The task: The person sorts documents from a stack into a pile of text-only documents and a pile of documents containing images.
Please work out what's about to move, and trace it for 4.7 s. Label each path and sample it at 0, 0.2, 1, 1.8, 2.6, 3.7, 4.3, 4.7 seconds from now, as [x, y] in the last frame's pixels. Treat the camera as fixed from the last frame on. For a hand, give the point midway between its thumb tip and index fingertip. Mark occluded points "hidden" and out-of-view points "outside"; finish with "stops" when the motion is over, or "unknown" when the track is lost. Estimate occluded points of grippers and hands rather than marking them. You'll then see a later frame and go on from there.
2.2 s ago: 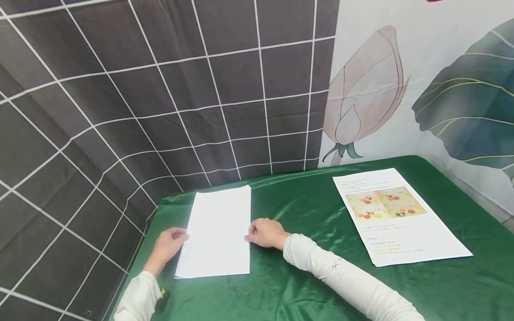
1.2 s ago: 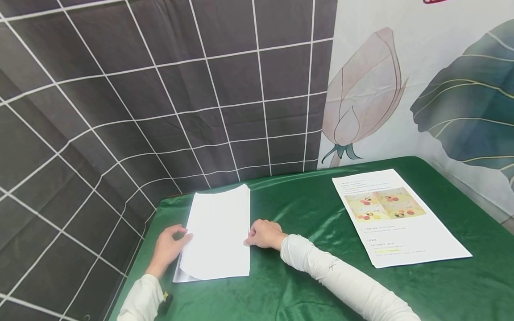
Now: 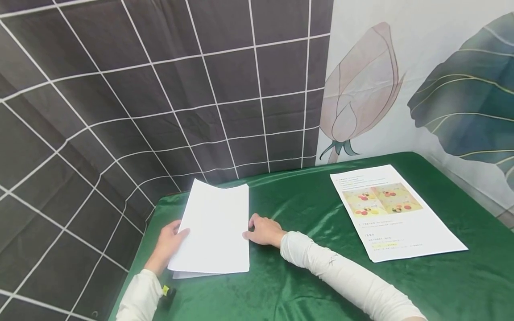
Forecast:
white sheet of printed text: [214, 227] [215, 226] [219, 221] [247, 216] [272, 213] [295, 212] [304, 216] [308, 219]
left hand: [187, 227] [186, 227] [192, 223] [215, 225] [241, 221] [263, 219] [274, 222] [276, 225]
right hand: [250, 233] [251, 228] [259, 224] [284, 211] [310, 208] [334, 207] [343, 210] [347, 214]

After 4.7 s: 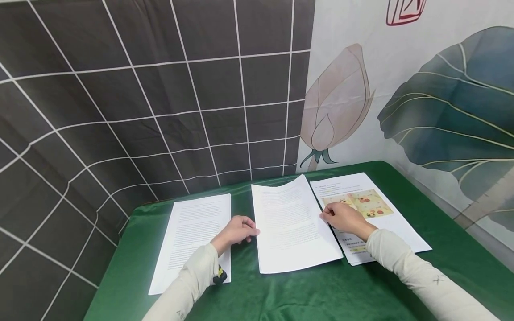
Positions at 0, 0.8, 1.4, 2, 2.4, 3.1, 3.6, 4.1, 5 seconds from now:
left hand: [260, 232] [261, 236] [260, 238] [260, 239] [254, 235] [223, 233] [198, 237] [181, 242] [164, 253]
right hand: [327, 218] [329, 223] [331, 225] [330, 223] [321, 224] [285, 229] [258, 239] [241, 246] [232, 250]

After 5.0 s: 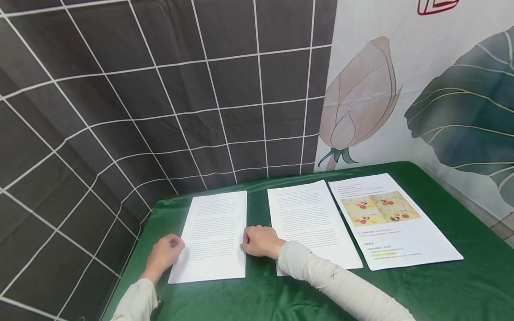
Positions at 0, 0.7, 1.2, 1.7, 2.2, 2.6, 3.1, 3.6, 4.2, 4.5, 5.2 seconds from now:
white sheet of printed text: [214, 235] [214, 235] [214, 233] [215, 234] [214, 233] [213, 231] [216, 221] [223, 226] [247, 221] [256, 219] [272, 216]
left hand: [182, 246] [181, 245] [183, 241] [188, 237] [184, 229] [182, 233] [183, 230] [192, 231] [216, 231] [225, 230] [241, 228]
right hand: [247, 247] [248, 249] [248, 249] [248, 249] [248, 250] [248, 249] [252, 231] [257, 225] [282, 217] [292, 215] [310, 211]

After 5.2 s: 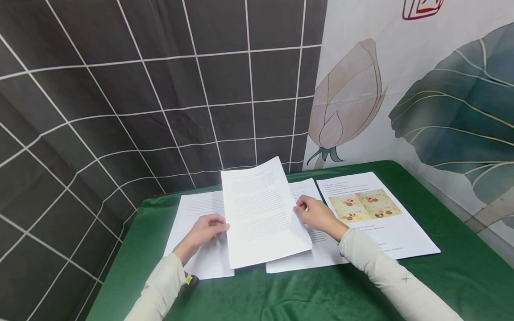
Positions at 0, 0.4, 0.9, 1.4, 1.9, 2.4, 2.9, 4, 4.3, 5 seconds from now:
white sheet of printed text: [262, 214] [272, 215] [281, 216] [293, 221] stops
left hand: [231, 227] [240, 227] [250, 227] [262, 230] [268, 231] [269, 231] [266, 234] [265, 234] [262, 233] [239, 225]
right hand: [300, 209] [310, 211] [319, 213] [330, 218] [335, 220] [337, 223] [337, 224] [337, 224] [336, 222] [316, 220]

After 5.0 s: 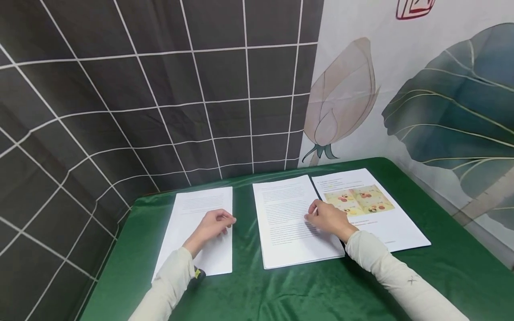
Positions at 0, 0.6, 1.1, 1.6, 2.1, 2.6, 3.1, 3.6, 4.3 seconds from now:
left hand: [237, 222] [218, 226] [206, 232] [191, 237] [176, 240] [168, 242] stops
right hand: [312, 216] [286, 220] [268, 225] [255, 231] [242, 239] [235, 245] stops

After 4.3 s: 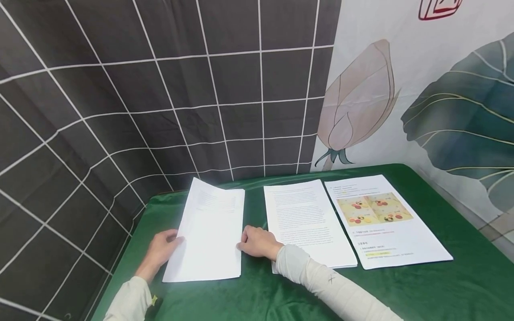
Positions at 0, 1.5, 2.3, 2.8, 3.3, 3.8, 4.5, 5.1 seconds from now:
mostly blank sheet with a short paragraph: [210, 232] [212, 232] [232, 221] [249, 217] [272, 218] [287, 217] [302, 222] [306, 224]
left hand: [180, 237] [181, 239] [201, 232] [217, 229] [242, 232] [255, 231] [270, 235] [275, 236]
right hand: [244, 246] [248, 239] [270, 226] [288, 223] [313, 224] [327, 226] [341, 229] [345, 231]

